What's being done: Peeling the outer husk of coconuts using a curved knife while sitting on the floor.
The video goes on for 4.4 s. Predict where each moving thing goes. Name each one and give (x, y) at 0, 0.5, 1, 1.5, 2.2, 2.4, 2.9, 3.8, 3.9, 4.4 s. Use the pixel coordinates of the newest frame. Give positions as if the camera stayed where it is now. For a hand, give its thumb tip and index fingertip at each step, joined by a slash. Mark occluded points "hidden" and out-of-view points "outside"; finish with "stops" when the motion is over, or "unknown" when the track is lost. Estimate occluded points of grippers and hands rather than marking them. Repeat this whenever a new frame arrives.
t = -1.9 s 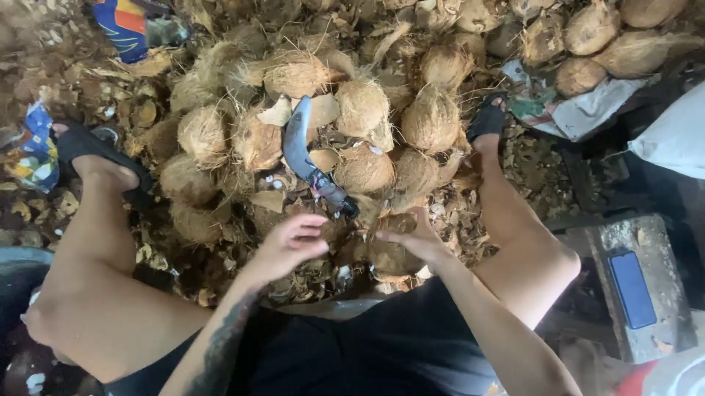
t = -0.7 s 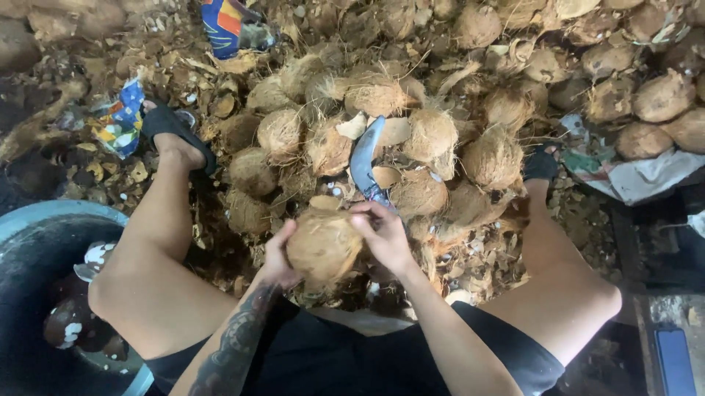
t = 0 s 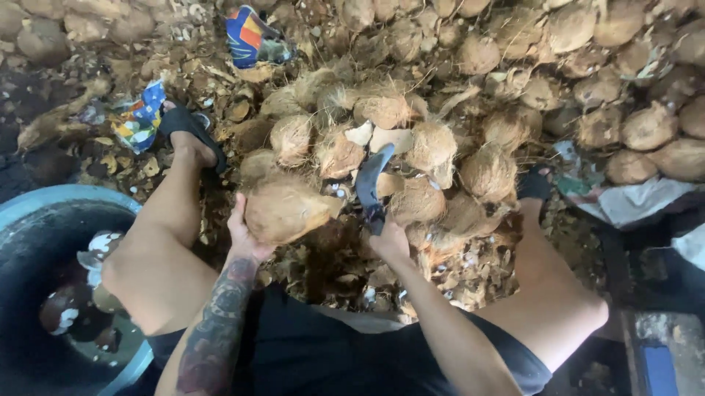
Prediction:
curved knife: (368, 192) (392, 285) (396, 296) (376, 199) (372, 164) stops
brown coconut: (286, 210) (287, 207) (289, 210) (300, 222) (318, 251) (319, 248) (333, 258) (332, 242) (344, 238) (332, 218)
left hand: (239, 192)/(268, 188) (248, 192)/(275, 187) (252, 195)/(279, 191) (254, 193)/(293, 193) (308, 214)/(323, 222) (307, 214)/(324, 224) (336, 245)/(349, 221) (341, 240)/(356, 210) (339, 249)/(364, 209) (305, 200)/(327, 208)
right hand: (374, 240)/(379, 223) (373, 289)/(369, 288) (375, 299)/(373, 299) (374, 238)/(391, 229) (310, 201)/(306, 222) (382, 175)/(349, 203) (501, 154)/(514, 173) (388, 177)/(374, 201) (426, 162)/(451, 182) (332, 237)/(329, 221)

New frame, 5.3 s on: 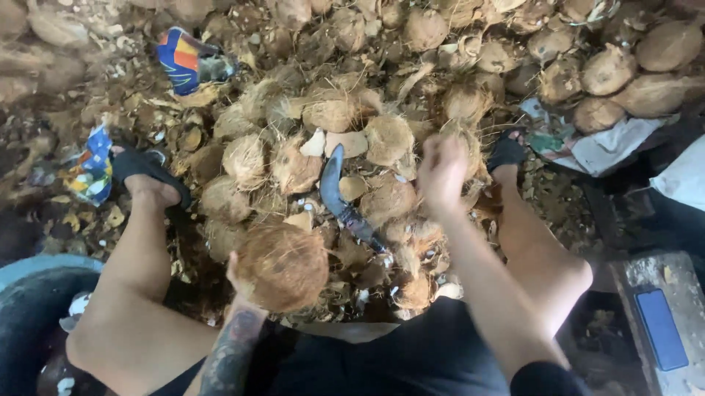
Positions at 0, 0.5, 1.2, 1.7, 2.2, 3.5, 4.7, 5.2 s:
curved knife: (338, 205) (338, 205) (340, 206) (323, 283) (315, 280) (338, 275) (320, 282) (484, 314)
brown coconut: (282, 267) (240, 251) (269, 245) (274, 248) (272, 248) (267, 256) (276, 254) (273, 246)
left hand: (232, 236)/(270, 225) (209, 240)/(241, 229) (224, 235)/(258, 225) (250, 241)/(269, 227) (248, 243)/(266, 229) (226, 239)/(259, 228) (237, 241)/(264, 228) (243, 233)/(268, 226)
right hand: (431, 143)/(427, 146) (406, 104)/(415, 91) (340, 247)/(350, 243) (344, 327)/(344, 324) (341, 327)/(343, 324) (362, 327)/(360, 325) (353, 327)/(348, 321) (363, 389)/(368, 378)

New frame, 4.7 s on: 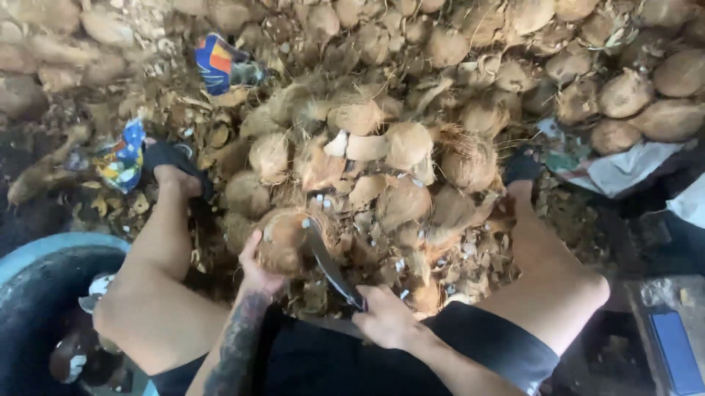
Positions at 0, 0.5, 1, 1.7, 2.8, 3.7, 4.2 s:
curved knife: (331, 270) (494, 292) (369, 272) (315, 271) (529, 228) (525, 365) (318, 272)
left hand: (253, 225)/(279, 217) (260, 217)/(283, 215) (257, 221)/(279, 215) (278, 233)/(284, 214) (263, 225)/(281, 211) (259, 231)/(282, 227) (245, 224)/(273, 216)
right hand: (360, 315)/(355, 309) (374, 356)/(380, 345) (358, 327)/(353, 323) (328, 327)/(328, 316) (403, 311)/(409, 295) (425, 367)/(432, 352) (349, 315)/(350, 317)

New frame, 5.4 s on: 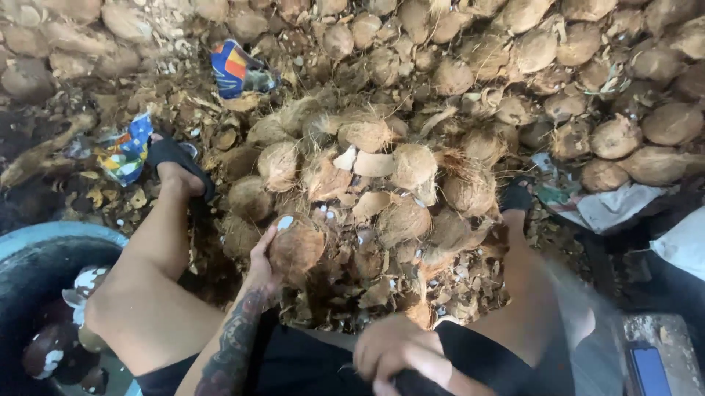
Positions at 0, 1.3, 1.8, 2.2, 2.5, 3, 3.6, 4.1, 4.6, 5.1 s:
curved knife: (518, 369) (339, 279) (367, 285) (420, 364) (360, 270) (334, 271) (319, 286) (504, 382) (401, 262) (327, 281)
brown coconut: (296, 245) (292, 229) (281, 241) (291, 243) (291, 248) (287, 243) (286, 245) (299, 249) (300, 258) (289, 244)
left hand: (272, 229)/(289, 224) (281, 225)/(283, 202) (250, 218)/(282, 216) (270, 222)/(291, 224) (263, 227)/(291, 224) (261, 222)/(288, 220) (267, 237)/(281, 219) (271, 224)/(294, 227) (276, 235)/(295, 233) (258, 232)/(284, 227)
right hand: (407, 370)/(395, 361) (357, 337)/(354, 330) (368, 310)/(369, 293) (376, 342)/(370, 327) (354, 314)/(355, 315) (361, 316)/(355, 312) (336, 346)/(338, 347) (374, 352)/(384, 349) (375, 329)/(374, 318) (348, 334)/(347, 334)

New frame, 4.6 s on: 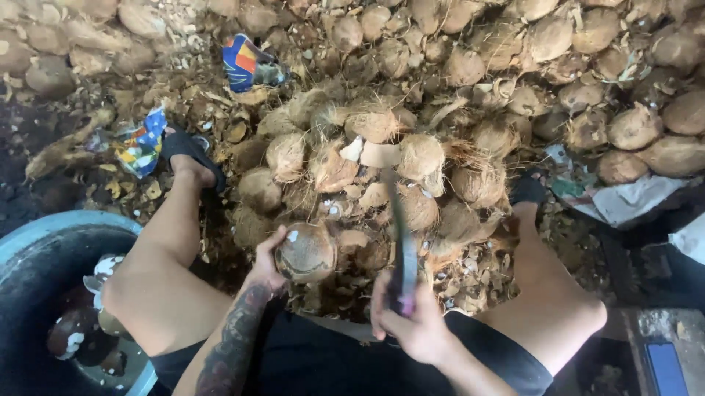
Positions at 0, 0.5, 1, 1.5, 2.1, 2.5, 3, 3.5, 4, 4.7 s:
curved knife: (403, 253) (332, 274) (394, 221) (339, 268) (464, 268) (345, 271) (488, 336) (347, 272) (338, 262) (357, 279)
brown coconut: (305, 252) (294, 238) (278, 227) (300, 238) (305, 235) (301, 242) (291, 237) (297, 235) stops
left hand: (281, 228)/(301, 227) (264, 226)/(289, 221) (227, 230)/(264, 205) (279, 233)/(290, 211) (287, 229)/(301, 215) (283, 235)/(298, 219) (268, 222)/(289, 226) (267, 220)/(289, 216) stops
right hand: (378, 319)/(376, 308) (353, 325)/(351, 326) (347, 298)/(342, 277) (351, 310)/(351, 310) (440, 337)/(408, 369) (361, 318)/(360, 316) (409, 310)/(425, 305) (356, 321)/(357, 323) (365, 310)/(359, 297) (359, 306)/(356, 304)

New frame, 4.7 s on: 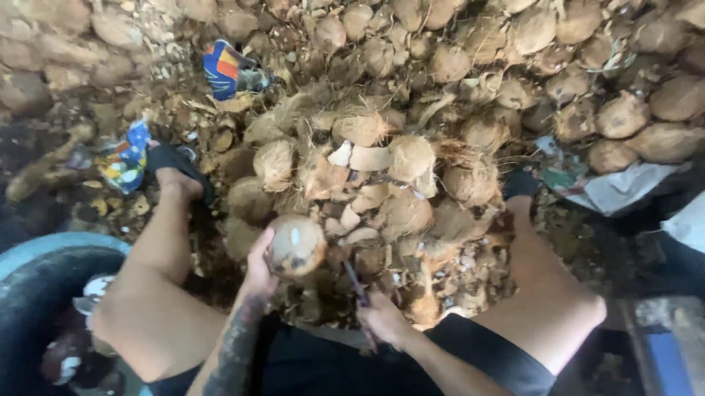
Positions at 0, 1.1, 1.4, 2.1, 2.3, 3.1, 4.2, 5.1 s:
curved knife: (357, 286) (536, 283) (515, 387) (465, 378) (380, 285) (405, 258) (326, 296) (469, 384)
brown coconut: (295, 245) (292, 245) (296, 243) (297, 251) (294, 244) (290, 251) (287, 263) (287, 254)
left hand: (265, 232)/(286, 226) (266, 229)/(292, 221) (279, 230)/(283, 224) (276, 232)/(294, 235) (254, 232)/(282, 223) (262, 233)/(283, 230) (259, 237)/(285, 235) (269, 229)/(282, 229)
right hand: (360, 314)/(357, 312) (409, 339)/(424, 333) (426, 374)/(430, 377) (380, 328)/(385, 325) (373, 312)/(374, 315) (375, 316)/(372, 312) (358, 335)/(355, 337) (362, 346)/(366, 329)

